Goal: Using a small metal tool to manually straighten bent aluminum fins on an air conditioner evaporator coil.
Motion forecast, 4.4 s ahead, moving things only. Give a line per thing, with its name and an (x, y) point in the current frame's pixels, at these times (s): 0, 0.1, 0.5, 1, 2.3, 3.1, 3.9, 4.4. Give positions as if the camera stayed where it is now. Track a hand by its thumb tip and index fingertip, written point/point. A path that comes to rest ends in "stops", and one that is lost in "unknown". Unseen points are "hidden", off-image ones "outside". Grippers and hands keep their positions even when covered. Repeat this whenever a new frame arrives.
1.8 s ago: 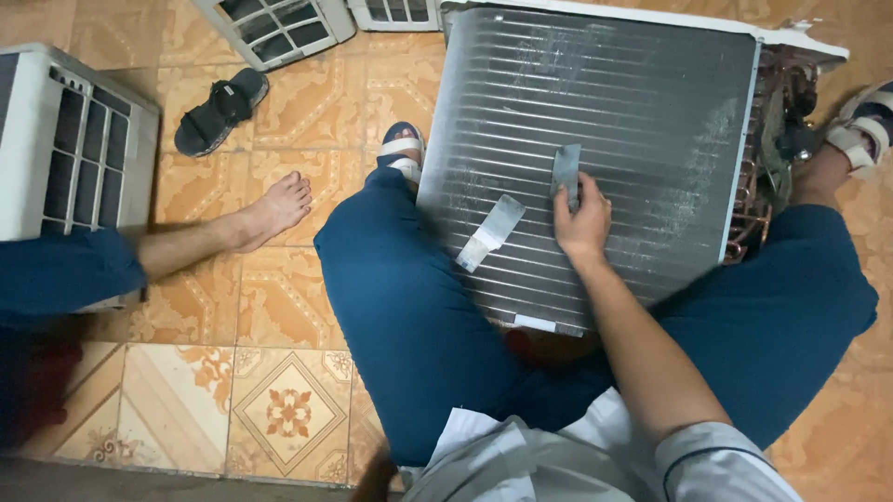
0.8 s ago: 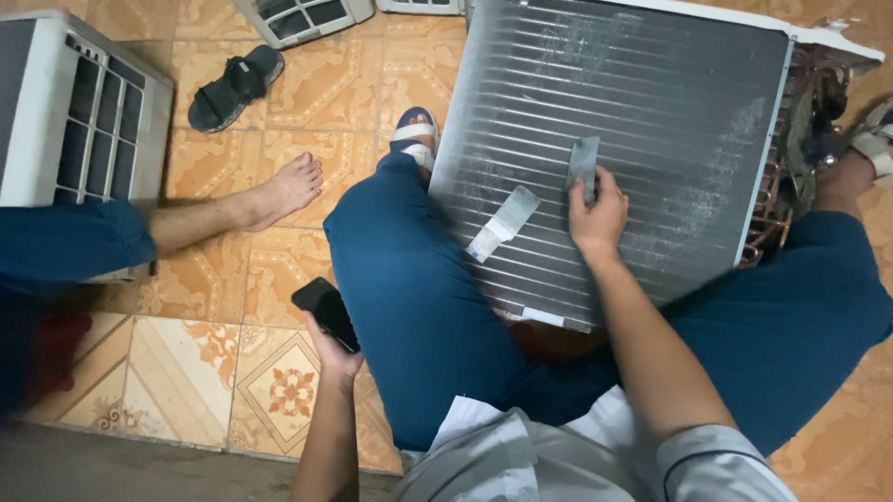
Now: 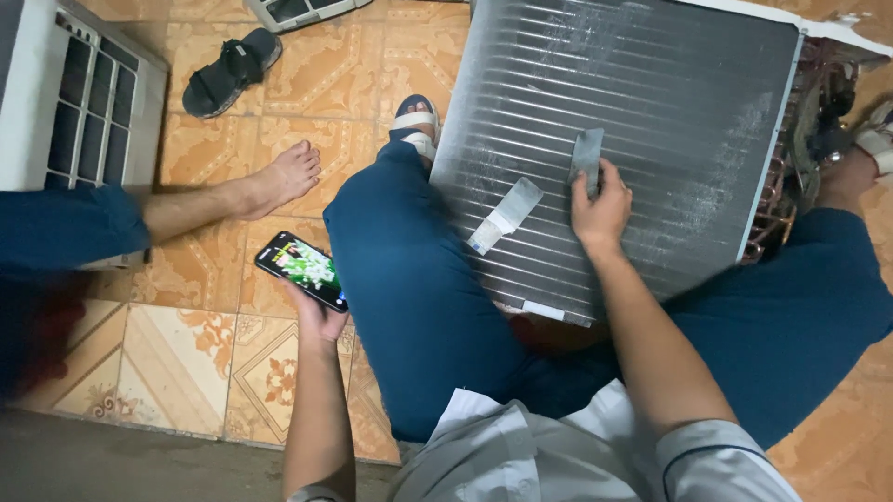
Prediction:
left hand: (280, 277)/(326, 259) (269, 272)/(314, 252) (264, 271)/(313, 248) (281, 259)/(321, 248) (270, 256)/(311, 255) (345, 316)/(365, 313) (343, 327)/(343, 325) (362, 193)/(367, 183)
right hand: (582, 178)/(596, 164) (583, 179)/(596, 165) (582, 179)/(596, 164) (581, 178)/(596, 165) (581, 178)/(595, 164) (579, 179)/(594, 164) (578, 181)/(591, 166) (595, 165)/(602, 155)

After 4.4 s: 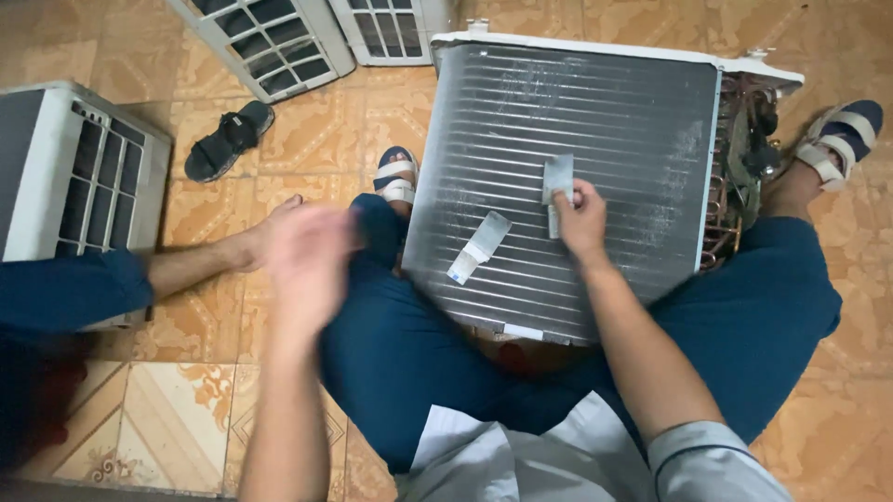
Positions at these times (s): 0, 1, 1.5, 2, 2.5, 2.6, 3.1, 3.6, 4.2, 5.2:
flat grey metal strip tool: (557, 188) (612, 236) (622, 214) (628, 224) (618, 231) (618, 232) (616, 231) (614, 230) (625, 217) (624, 236)
flat metal strip tool with white label: (479, 247) (556, 209) (593, 205) (576, 219) (580, 222) (581, 224) (578, 225) (579, 225) (581, 215) (586, 233)
left hand: (345, 230)/(349, 220) (531, 224)/(540, 205) (554, 235)/(570, 213) (557, 233)/(558, 219) (566, 232)/(564, 224) (566, 234)/(564, 227) (564, 234)/(561, 227) (566, 236)/(562, 229) (569, 224)/(565, 213) (568, 247)/(568, 239)
right hand: (557, 194)/(562, 184) (620, 243)/(626, 232) (630, 232)/(631, 210) (623, 228)/(640, 228) (611, 237)/(631, 233) (610, 238)/(630, 233) (612, 239)/(627, 232) (612, 239)/(627, 231) (620, 225)/(638, 224) (619, 243)/(638, 237)

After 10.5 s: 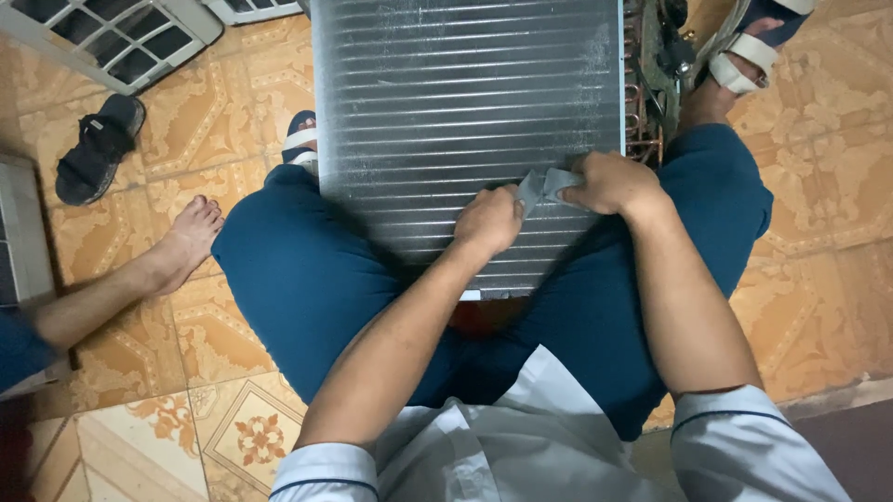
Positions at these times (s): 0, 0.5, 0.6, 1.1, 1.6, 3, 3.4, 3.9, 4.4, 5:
flat grey metal strip tool: (564, 184) (563, 181) (562, 182) (569, 173) (564, 182) (427, 207) stops
flat metal strip tool with white label: (527, 191) (528, 189) (527, 190) (526, 180) (495, 176) (384, 186) stops
left hand: (515, 205)/(514, 199) (516, 206)/(514, 196) (516, 205)/(513, 195) (513, 195)/(510, 181) (481, 200)/(479, 178) (357, 209)/(367, 190) (357, 209)/(367, 178) (363, 203)/(368, 174) (364, 201)/(371, 183) (363, 200)/(371, 186)
right hand: (564, 197)/(582, 183) (563, 193)/(579, 179) (563, 195)/(577, 179) (569, 188)/(585, 170) (571, 194)/(580, 187) (430, 205)/(426, 202) (430, 204)/(425, 200) (421, 212)/(419, 206) stops

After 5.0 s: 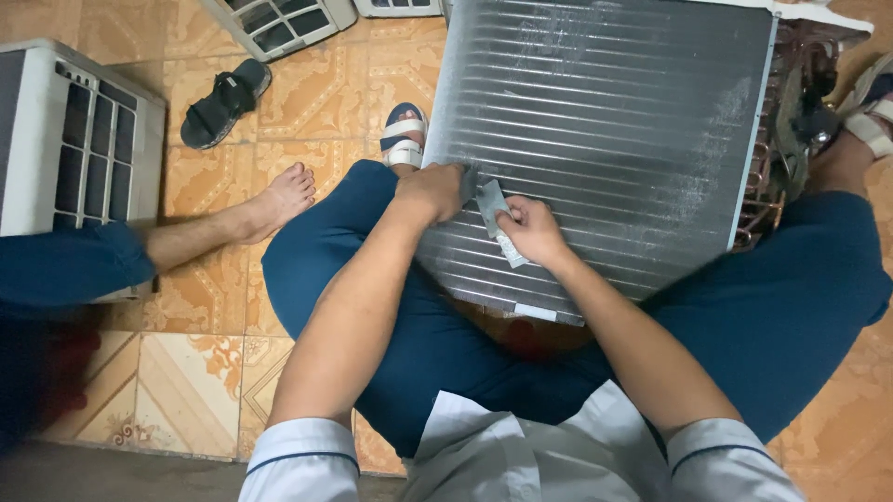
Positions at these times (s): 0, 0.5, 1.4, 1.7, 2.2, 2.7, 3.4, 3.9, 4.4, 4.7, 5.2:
flat grey metal strip tool: (497, 216) (494, 217) (492, 211) (495, 214) (496, 213) (495, 211) (495, 211) (505, 200) stops
left hand: (444, 193)/(454, 184) (445, 192)/(448, 195) (444, 190)/(451, 190) (448, 182)/(457, 166) (444, 188)/(457, 170) (447, 189)/(458, 171) (449, 192)/(456, 175) (457, 184)/(462, 170) stops
right hand: (496, 217)/(493, 213) (494, 217)/(495, 213) (494, 216)/(493, 211) (495, 215)/(494, 209) (497, 213)/(494, 207) (496, 212)/(493, 203) (496, 212)/(492, 204) (510, 199)/(502, 187) stops

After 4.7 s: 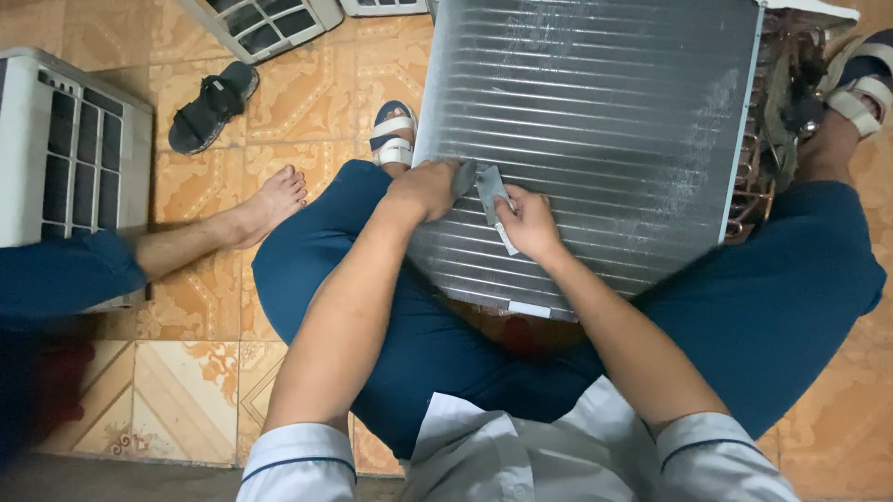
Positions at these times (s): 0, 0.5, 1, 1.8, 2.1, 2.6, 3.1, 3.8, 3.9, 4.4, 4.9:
left hand: (441, 191)/(453, 169) (440, 193)/(454, 165) (443, 175)/(451, 155) (444, 188)/(457, 168) (446, 189)/(458, 167) (447, 190)/(458, 168) (450, 173)/(458, 152) (445, 187)/(462, 168) stops

